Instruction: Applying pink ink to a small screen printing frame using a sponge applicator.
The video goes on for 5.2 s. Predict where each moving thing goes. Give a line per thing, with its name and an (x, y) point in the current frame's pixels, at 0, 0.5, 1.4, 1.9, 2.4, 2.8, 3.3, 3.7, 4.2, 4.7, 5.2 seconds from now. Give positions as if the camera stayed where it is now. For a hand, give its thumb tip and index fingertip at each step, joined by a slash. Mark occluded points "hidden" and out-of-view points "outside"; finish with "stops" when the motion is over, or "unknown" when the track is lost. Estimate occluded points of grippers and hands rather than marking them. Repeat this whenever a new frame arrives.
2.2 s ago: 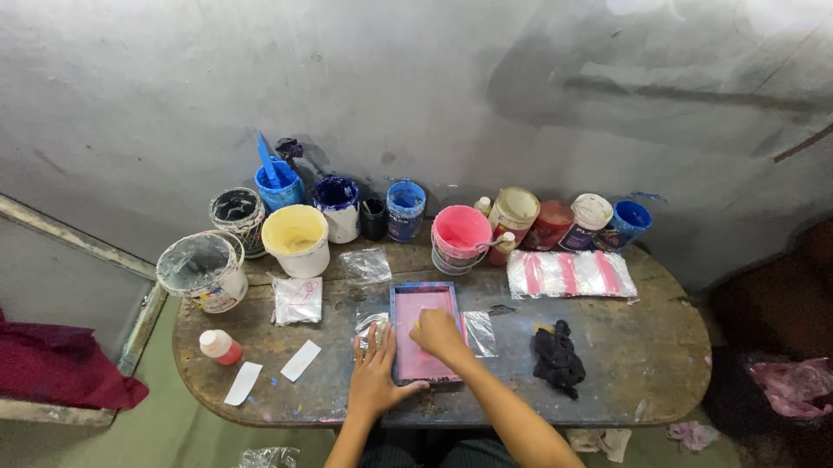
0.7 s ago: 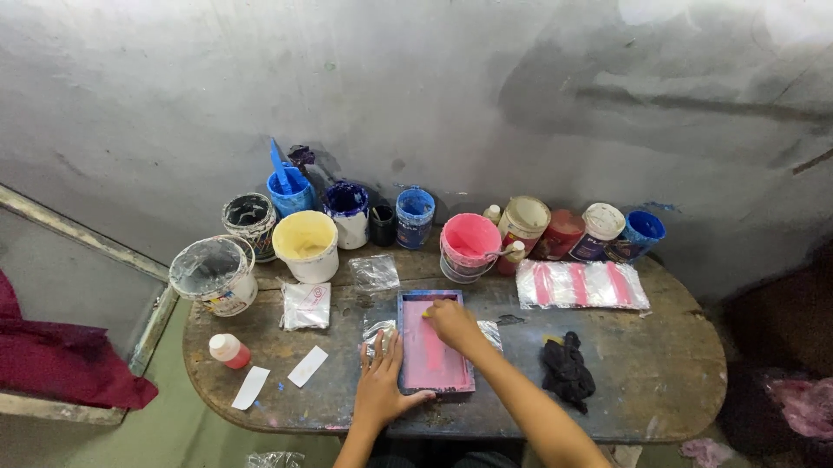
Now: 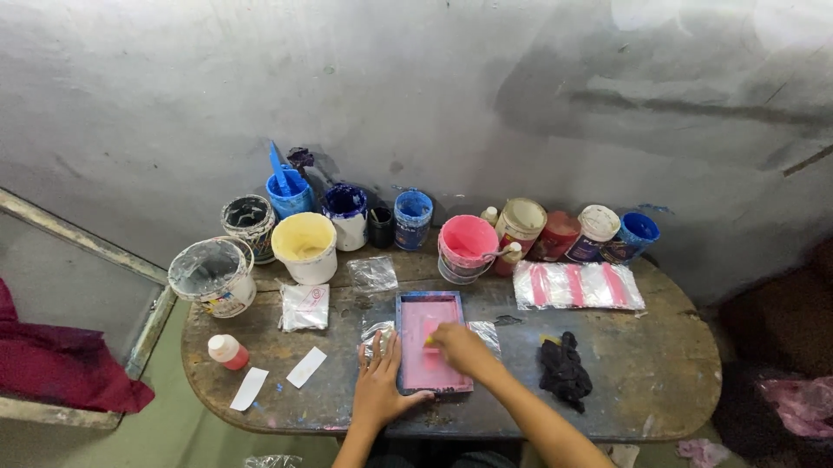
small yellow sponge applicator: (429, 342) (416, 307) (410, 376) (406, 298) (408, 350) (416, 360) (426, 306) (426, 352) (435, 326) (439, 316) (444, 367)
right hand: (434, 346)/(428, 347) (415, 311)/(418, 310) (410, 388)/(411, 383) (413, 304)/(410, 306) (419, 355)/(411, 353) (417, 364)/(414, 366) (430, 312)/(424, 307) (427, 358)/(429, 357) (439, 332)/(432, 331) (442, 325)/(438, 320) (451, 378)/(443, 377)

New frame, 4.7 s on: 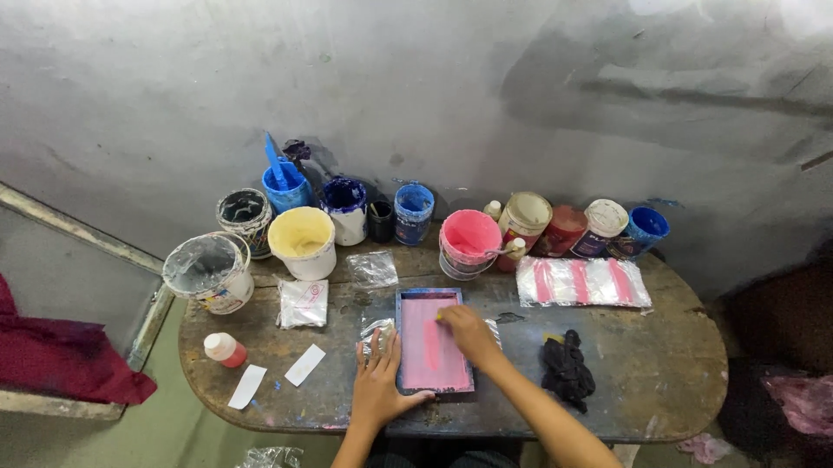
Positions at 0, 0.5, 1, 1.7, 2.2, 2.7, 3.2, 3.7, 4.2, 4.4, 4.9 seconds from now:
small yellow sponge applicator: (440, 315) (444, 367) (440, 306) (447, 381) (427, 364) (431, 320) (426, 349) (423, 323) (428, 376) (432, 321) (435, 349)
right hand: (443, 324)/(439, 318) (452, 378)/(443, 377) (440, 315)/(439, 314) (452, 386)/(447, 379) (421, 367)/(424, 366) (429, 321)/(433, 327) (419, 354)/(431, 355) (428, 330)/(421, 323) (431, 383)/(426, 383) (434, 326)/(430, 327) (444, 354)/(435, 349)

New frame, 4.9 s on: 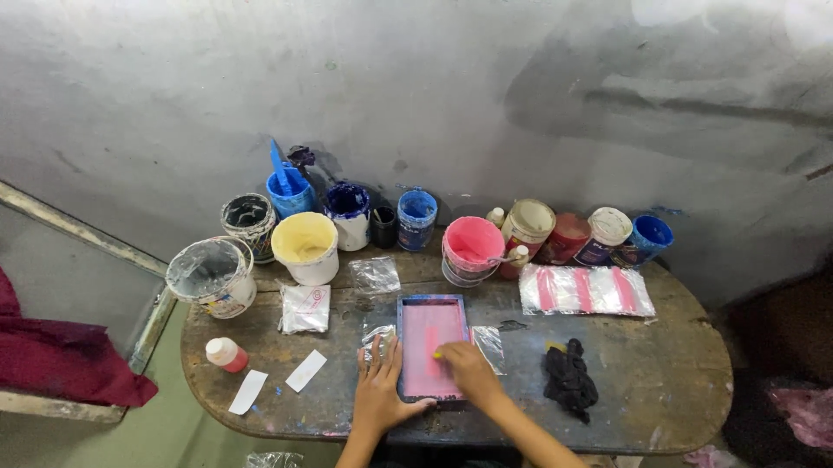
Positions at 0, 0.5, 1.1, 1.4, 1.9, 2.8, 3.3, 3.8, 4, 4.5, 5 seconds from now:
small yellow sponge applicator: (437, 356) (440, 351) (436, 333) (438, 314) (429, 317) (432, 343) (413, 313) (415, 389) (417, 381) (424, 382) (430, 383)
left hand: (434, 402)/(397, 342) (434, 403)/(398, 342) (401, 327)/(397, 304) stops
right hand: (446, 361)/(437, 356) (444, 356)/(435, 357) (434, 336)/(435, 335) (437, 317)/(434, 316) (430, 322)/(428, 319) (431, 345)/(424, 350) (429, 316)/(411, 314) (426, 396)/(413, 389) (419, 387)/(413, 387) (437, 327)/(423, 314) (441, 390)/(430, 384)

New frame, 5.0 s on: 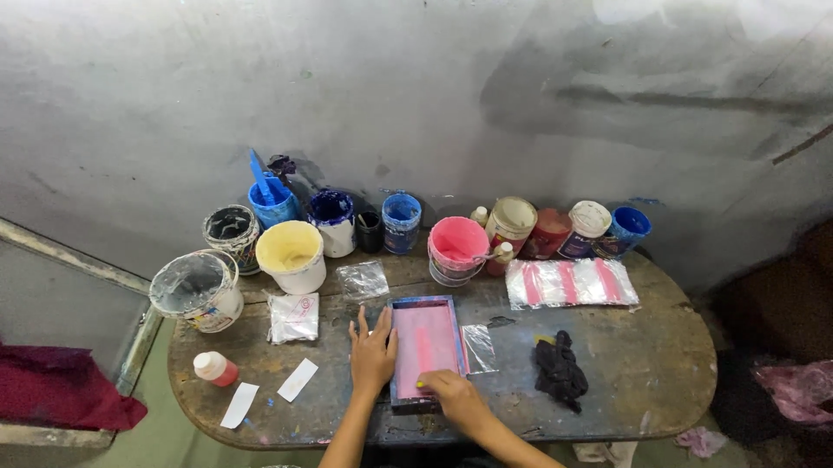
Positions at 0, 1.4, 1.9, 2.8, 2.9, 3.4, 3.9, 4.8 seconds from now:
small yellow sponge applicator: (422, 383) (436, 391) (432, 387) (426, 378) (425, 377) (426, 349) (424, 359) (422, 313)
right hand: (433, 390)/(421, 384) (448, 393)/(433, 388) (439, 313)/(425, 312) (430, 385)/(425, 382) (429, 385)/(423, 379) (425, 356)/(424, 351) (423, 362)/(420, 357) (431, 320)/(421, 315)

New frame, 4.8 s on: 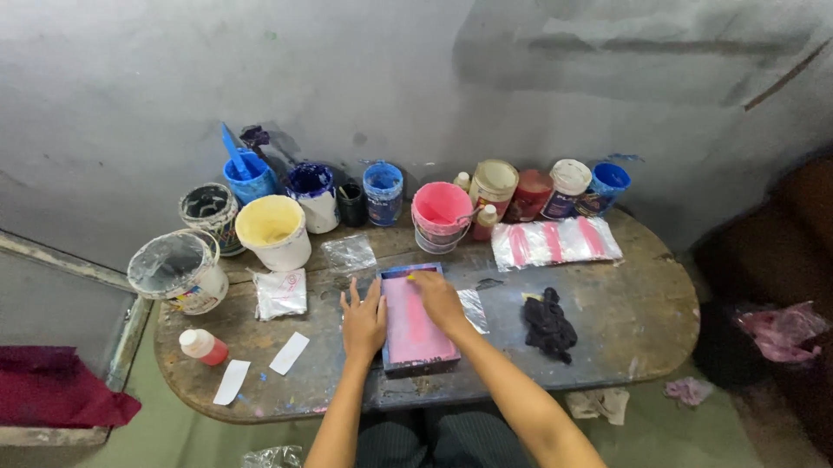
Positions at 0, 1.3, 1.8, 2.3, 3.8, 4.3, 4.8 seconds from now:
small yellow sponge applicator: (411, 277) (412, 273) (426, 327) (420, 272) (407, 294) (412, 347) (397, 274)
right hand: (420, 283)/(410, 279) (422, 270)/(410, 273) (436, 327)/(426, 328) (423, 274)/(417, 271) (416, 294)/(404, 292) (413, 353)/(411, 348) (399, 276)/(394, 276)

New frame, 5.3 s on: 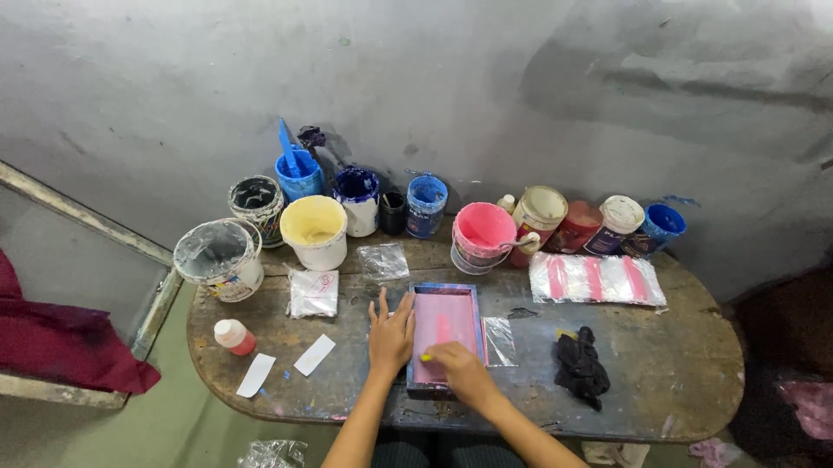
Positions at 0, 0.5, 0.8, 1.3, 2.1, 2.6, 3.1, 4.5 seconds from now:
small yellow sponge applicator: (427, 358) (425, 294) (421, 308) (422, 363) (436, 301) (437, 370) (453, 296) (454, 311)
right hand: (439, 358)/(427, 356) (430, 298)/(423, 295) (428, 307)/(420, 308) (437, 366)/(421, 359) (443, 301)/(433, 300) (445, 370)/(436, 368) (454, 301)/(451, 301) (457, 312)/(451, 311)

